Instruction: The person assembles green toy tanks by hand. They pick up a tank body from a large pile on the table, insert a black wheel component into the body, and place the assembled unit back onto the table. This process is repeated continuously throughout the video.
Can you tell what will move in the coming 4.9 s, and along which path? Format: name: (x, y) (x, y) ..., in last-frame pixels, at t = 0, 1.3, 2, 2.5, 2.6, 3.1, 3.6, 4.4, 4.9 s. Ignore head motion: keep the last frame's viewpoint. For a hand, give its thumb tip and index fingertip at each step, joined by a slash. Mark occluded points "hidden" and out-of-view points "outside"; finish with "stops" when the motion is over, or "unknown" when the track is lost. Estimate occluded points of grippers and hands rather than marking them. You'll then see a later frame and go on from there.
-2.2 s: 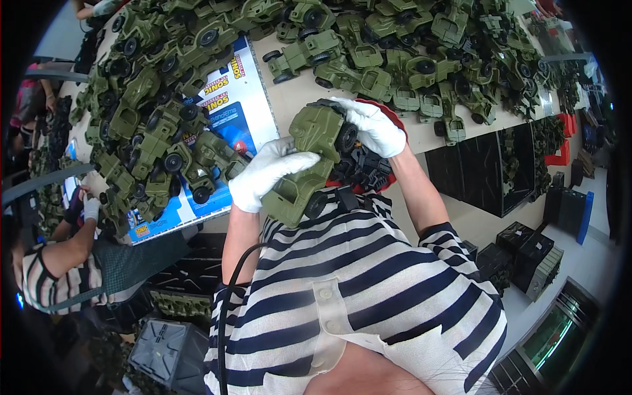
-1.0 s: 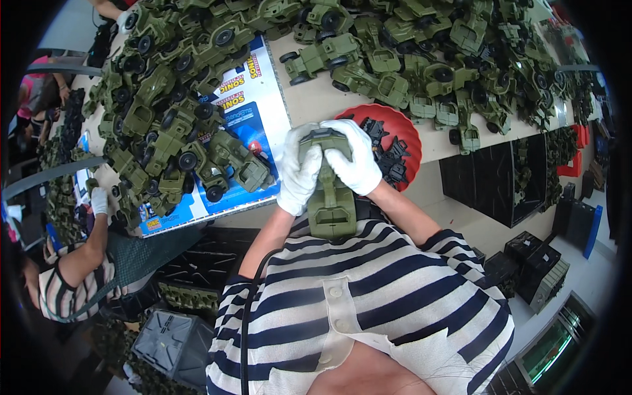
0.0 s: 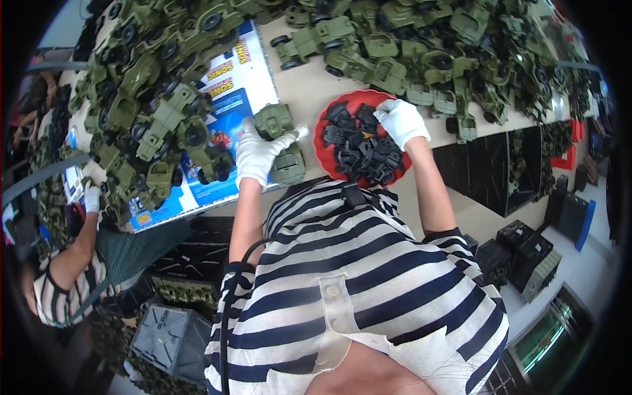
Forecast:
green toy jeep: (280, 143) (309, 164) (309, 169) (333, 164) (328, 173) (328, 181) (341, 146) (373, 60) (373, 60)
green toy jeep: (166, 123) (166, 123) (166, 123) (166, 123) (166, 123) (166, 123) (163, 120) (315, 140) (331, 180)
small black plastic part: hidden (330, 106) (332, 105) (338, 106) (331, 111) (327, 119) hidden hidden hidden
small black plastic part: hidden hidden hidden hidden hidden hidden hidden (367, 112) (339, 107)
left hand: (289, 136)/(261, 120) (324, 164)/(320, 119) (325, 160)/(322, 128) (351, 155)/(309, 102) (327, 146)/(312, 95) (306, 123)/(317, 112) (195, 103)/(158, 86) (275, 118)/(309, 104) (305, 153)/(338, 145)
right hand: (376, 113)/(378, 109) (341, 106)/(326, 98) (352, 118)/(336, 102) (354, 103)/(334, 100) (346, 108)/(328, 104) (319, 153)/(331, 111) outside (368, 110)/(376, 103) (355, 124)/(333, 96)

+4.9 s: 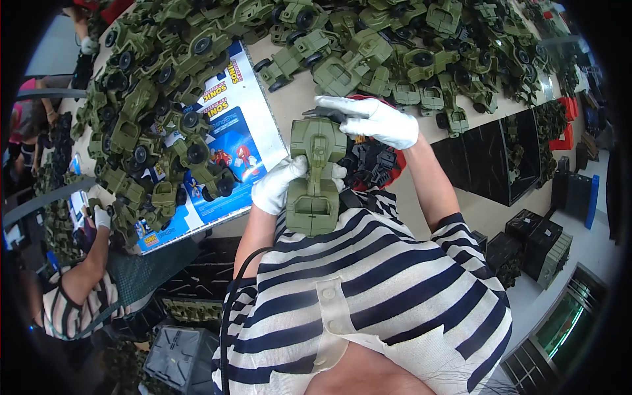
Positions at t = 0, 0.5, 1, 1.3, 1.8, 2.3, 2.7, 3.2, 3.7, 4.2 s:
green toy jeep: (315, 175) (310, 171) (311, 171) (313, 173) (329, 181) (326, 175) hidden hidden hidden hidden
green toy jeep: (208, 167) (208, 167) (208, 167) (208, 167) (208, 167) (208, 167) (196, 151) (254, 151) (256, 141) (258, 160)
small black plastic part: (326, 114) (328, 104) (330, 106) (329, 108) (324, 120) (310, 116) hidden hidden hidden hidden
left hand: (298, 160)/(330, 151) (290, 144)/(329, 135) (298, 140)/(332, 127) (300, 143)/(337, 137) (331, 165)/(306, 113) (314, 135)/(298, 114) (210, 142)/(178, 145) (253, 154)/(238, 136) (237, 151)/(226, 125) (275, 165)/(246, 139)
right hand: (342, 128)/(320, 105) (348, 106)/(322, 96) (350, 109)/(322, 101) (348, 107)/(322, 102) (342, 127)/(324, 112) (328, 117)/(322, 110) unknown

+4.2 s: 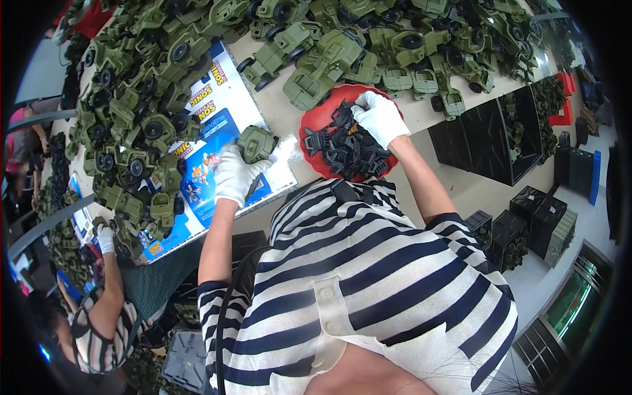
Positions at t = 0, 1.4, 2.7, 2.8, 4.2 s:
green toy jeep: (252, 158) (302, 173) (307, 179) (307, 180) (307, 53)
small black plastic part: (346, 113) (306, 109) (287, 127) (287, 129) (276, 36)
left hand: (269, 162)/(238, 138) (313, 164)/(297, 131) (285, 148)/(274, 121) (284, 147)/(276, 123) (247, 122)/(199, 110)
right hand: (354, 109)/(360, 106) (325, 111)/(302, 105) (295, 145)/(287, 116) (296, 145)/(288, 118) (328, 81)/(332, 29)

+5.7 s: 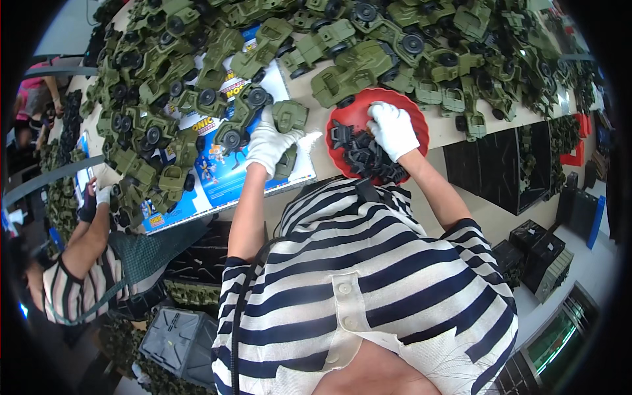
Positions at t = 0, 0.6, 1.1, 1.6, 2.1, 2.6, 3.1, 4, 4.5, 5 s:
green toy jeep: (285, 138) (296, 166) (318, 176) (344, 156) (339, 169) (391, 8) hidden hidden hidden hidden
green toy jeep: (242, 118) (242, 118) (242, 118) (242, 118) (242, 118) (245, 107) (288, 133) (319, 164) (329, 169) (325, 170)
small black plastic part: hidden (373, 109) (346, 116) (342, 95) (336, 116) hidden hidden hidden hidden hidden
small black plastic part: hidden hidden hidden hidden hidden hidden hidden (349, 120) (347, 101) (342, 105)
left hand: (299, 135)/(273, 107) (306, 162)/(302, 127) (340, 169)/(333, 129) (361, 150)/(309, 97) (319, 126)/(325, 107) (257, 112)/(230, 98) (296, 139)/(272, 111) (339, 169)/(329, 113) (347, 164)/(335, 117) (343, 156)/(333, 114)
right hand: (374, 122)/(375, 113) (368, 128)/(369, 99) (361, 128)/(342, 110) (360, 89)/(335, 92) (332, 144)/(336, 106) outside (390, 126)/(397, 120) (362, 136)/(342, 103) (362, 99)/(343, 96) (360, 104)/(344, 100)

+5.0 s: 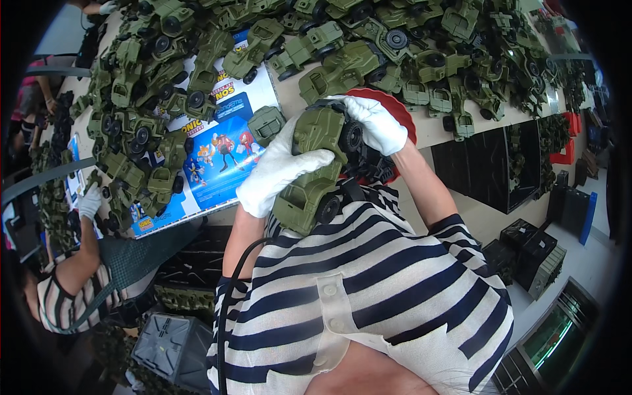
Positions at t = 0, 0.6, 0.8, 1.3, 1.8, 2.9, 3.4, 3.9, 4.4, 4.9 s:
green toy jeep: (312, 170) (313, 174) (313, 178) (362, 73) hidden hidden hidden hidden hidden hidden
green toy jeep: (271, 130) (271, 130) (271, 130) (271, 130) (271, 130) (314, 172) (319, 173) (327, 170) (327, 189) hidden
green toy jeep: (208, 61) (208, 61) (208, 61) (208, 61) (208, 61) (208, 61) (208, 61) (208, 61) (208, 61) (205, 83)
small black plastic part: (329, 106) (314, 113) (314, 118) hidden hidden hidden hidden hidden hidden hidden
small black plastic part: hidden hidden hidden hidden hidden (341, 111) (338, 107) (320, 110) (318, 127) hidden
left hand: (331, 155)/(320, 115) (308, 145)/(301, 101) (315, 144)/(308, 113) (251, 112)/(243, 102) (263, 148)/(265, 122) (327, 172)/(319, 136) (333, 166)/(320, 141) (331, 170)/(308, 104) (295, 134)/(303, 121) (247, 115)/(243, 107)
right hand: (347, 104)/(331, 101) (331, 107)/(313, 106) (320, 144)/(320, 107) (392, 23)/(399, 13) (374, 115)/(378, 99) (354, 120)/(338, 99) (357, 118)/(340, 101) (337, 105)/(320, 101) (314, 157)/(321, 118) unknown

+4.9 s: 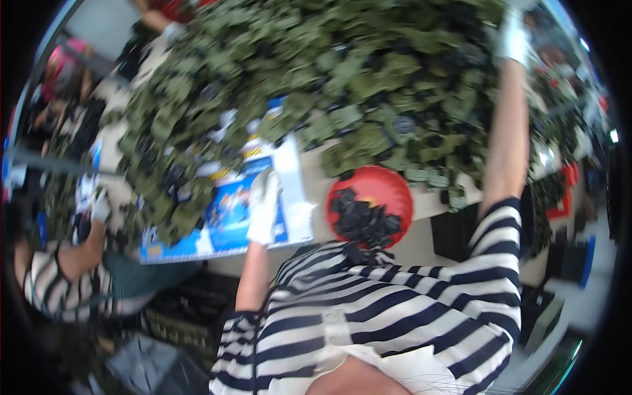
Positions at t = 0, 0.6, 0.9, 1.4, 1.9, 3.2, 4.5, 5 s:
green toy jeep: (239, 144) (231, 159) (261, 177) (262, 201) (310, 229) (317, 231) (347, 206) hidden
small black plastic part: hidden hidden hidden (366, 193) (360, 179) (342, 179) hidden hidden
left hand: (271, 179)/(267, 171) (253, 183)/(233, 167) (280, 206)/(253, 186) (267, 195)/(258, 181) (316, 231)/(320, 205) (333, 223)/(331, 207) (315, 182)/(310, 163) (217, 187)/(197, 185)
right hand: (506, 6)/(505, 19) (365, 207)/(375, 187) (364, 201)/(367, 191) (365, 198)/(370, 187) (357, 189)/(356, 170) (358, 190)/(343, 173) (357, 162)/(356, 152) (477, 40)/(484, 39)

